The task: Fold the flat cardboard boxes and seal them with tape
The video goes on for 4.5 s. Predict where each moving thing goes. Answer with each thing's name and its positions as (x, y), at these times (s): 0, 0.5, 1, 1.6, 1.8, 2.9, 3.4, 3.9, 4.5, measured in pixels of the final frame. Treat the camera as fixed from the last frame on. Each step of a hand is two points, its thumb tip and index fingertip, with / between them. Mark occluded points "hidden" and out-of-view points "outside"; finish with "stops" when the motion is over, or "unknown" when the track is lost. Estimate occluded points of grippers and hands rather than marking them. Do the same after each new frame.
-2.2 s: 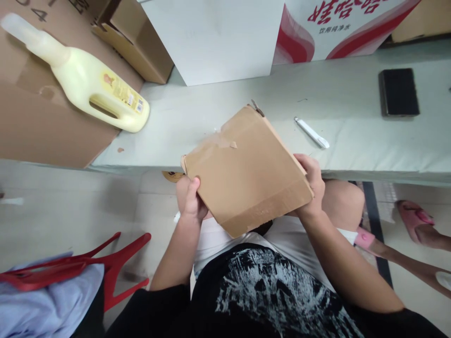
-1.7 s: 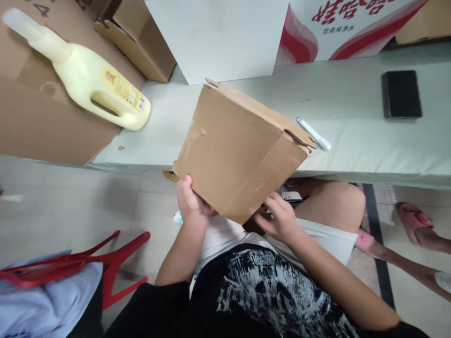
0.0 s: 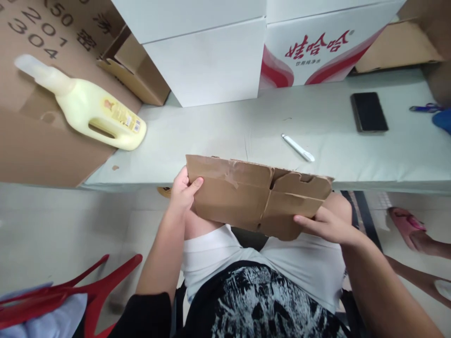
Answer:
small brown cardboard box: (257, 195) outside (381, 45) stops
small brown cardboard box: (135, 68) (135, 68) (135, 68) (135, 68) (139, 70) (192, 120) (238, 126) (229, 136) (225, 150)
left hand: (205, 177)/(200, 165) (220, 166)/(217, 164) (216, 172)/(216, 174) (157, 101)/(154, 94) (142, 80)/(134, 74) (193, 148)/(202, 139) (238, 171)/(244, 159) (218, 110)/(218, 81) (212, 122)/(212, 110)
right hand: (294, 217)/(287, 214) (439, 144)/outside (420, 52)/(381, 82) (262, 160)/(261, 154) (261, 159)/(261, 154) (262, 160)/(259, 152) (245, 177)/(240, 162) (238, 172)/(240, 167) (238, 171)/(231, 152)

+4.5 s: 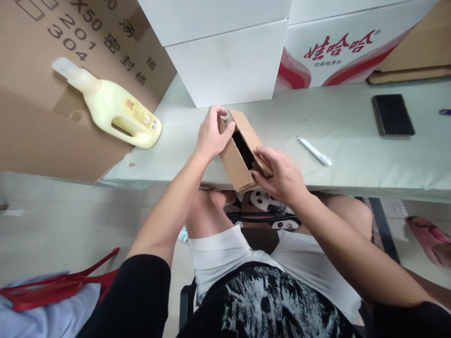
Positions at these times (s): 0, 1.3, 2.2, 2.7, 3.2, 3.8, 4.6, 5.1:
small brown cardboard box: (242, 150) (248, 150) (266, 143) (273, 145) stops
white utility knife: (315, 150) (315, 150) (315, 150) (318, 155) (347, 119) (290, 135) (289, 134) (297, 135)
left hand: (230, 122)/(230, 111) (213, 145)/(229, 140) (227, 136)/(223, 131) (250, 144)/(247, 129) (255, 141)/(249, 130) (256, 144)/(250, 129) stops
right hand: (255, 171)/(250, 152) (264, 187)/(294, 155) (293, 169)/(287, 160) (316, 159)/(321, 152) (355, 130)/(355, 131) (292, 129)/(295, 133) (290, 128)/(294, 130) (301, 130)/(306, 132)

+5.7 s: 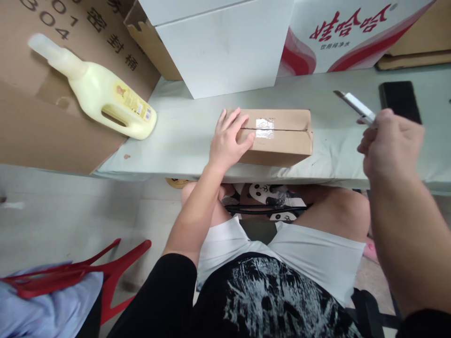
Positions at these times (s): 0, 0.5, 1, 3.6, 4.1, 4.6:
small brown cardboard box: (272, 136) (268, 135) (263, 139) (267, 206) (246, 173) (229, 140)
white utility knife: (359, 108) (322, 136) hidden (318, 135) stops
left hand: (253, 135)/(249, 119) (253, 135)/(233, 112) unknown
right hand: (371, 119)/(357, 130) (321, 147)/(324, 137) (299, 160)/(304, 124) (313, 201)/(300, 181) (299, 197)/(285, 175) (270, 184)/(288, 153)

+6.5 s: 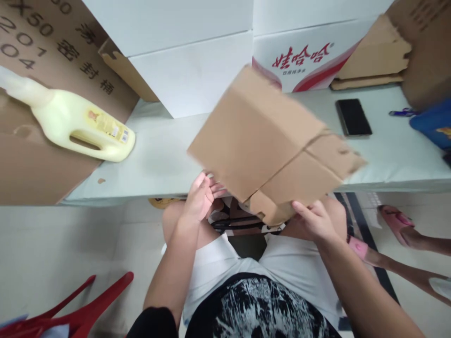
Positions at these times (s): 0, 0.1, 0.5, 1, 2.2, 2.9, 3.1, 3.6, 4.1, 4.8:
small brown cardboard box: (271, 148) (326, 125) (447, 63) (370, 45) stops
small brown cardboard box: (128, 75) (128, 75) (128, 75) (128, 75) (132, 76) (133, 92) (138, 100) (133, 92) stops
black smartphone: (354, 116) (354, 116) (354, 116) (354, 116) (354, 116) (354, 116) (354, 116) (354, 116) (318, 112) (273, 106)
left hand: (210, 175)/(212, 170) (216, 173)/(217, 167) (233, 183)/(231, 172) (232, 185)/(231, 173) (129, 78)/(112, 52) (119, 96)/(128, 97) (121, 103)/(122, 90) (201, 201)/(202, 193) (217, 208)/(221, 199) (227, 212)/(231, 205)
right hand: (295, 201)/(289, 199) (317, 196)/(309, 196) (418, 116)/outside unknown

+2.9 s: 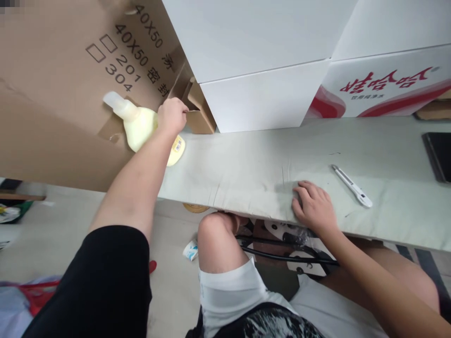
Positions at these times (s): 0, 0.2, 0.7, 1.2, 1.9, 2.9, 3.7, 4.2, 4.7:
small brown cardboard box: (196, 108) (199, 116) (197, 109) (197, 109) (197, 109) (197, 109) (192, 142) (304, 196) (311, 196)
white utility knife: (352, 186) (352, 186) (352, 186) (352, 186) (352, 186) (343, 177) (338, 177) (395, 195) (383, 194)
black smartphone: (439, 156) (439, 156) (439, 156) (392, 144) (333, 129) (342, 128) stops
left hand: (185, 112)/(191, 112) (187, 118)/(189, 107) (245, 225)/(247, 217) (261, 237)/(266, 228) (271, 244)/(276, 237) (217, 137)/(214, 130) (195, 154)/(190, 156) (256, 209)/(254, 206) (276, 214)/(280, 190)
right hand: (295, 197)/(293, 191) (301, 198)/(298, 192) (430, 162)/outside unknown

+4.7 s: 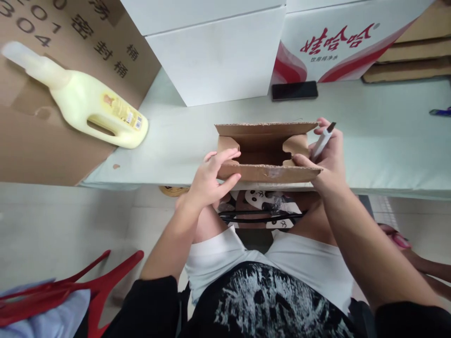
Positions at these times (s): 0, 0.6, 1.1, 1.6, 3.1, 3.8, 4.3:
small brown cardboard box: (266, 153) (264, 159) (264, 147) (260, 130) (255, 121) (264, 145) (268, 145)
white utility knife: (323, 143) (310, 160) (318, 165) (328, 161) (300, 135) (310, 154) (316, 154)
left hand: (238, 176)/(237, 151) (238, 157)/(240, 148) (240, 169)/(234, 139) (221, 154)/(238, 157) (211, 90)/(222, 111) (232, 135)/(224, 119) (253, 140)/(258, 124)
right hand: (293, 155)/(311, 130) (290, 162)/(290, 156) (300, 167)/(299, 143) (304, 161)/(315, 132) (288, 126)/(289, 118) (305, 136)/(294, 143) (310, 149)/(309, 150)

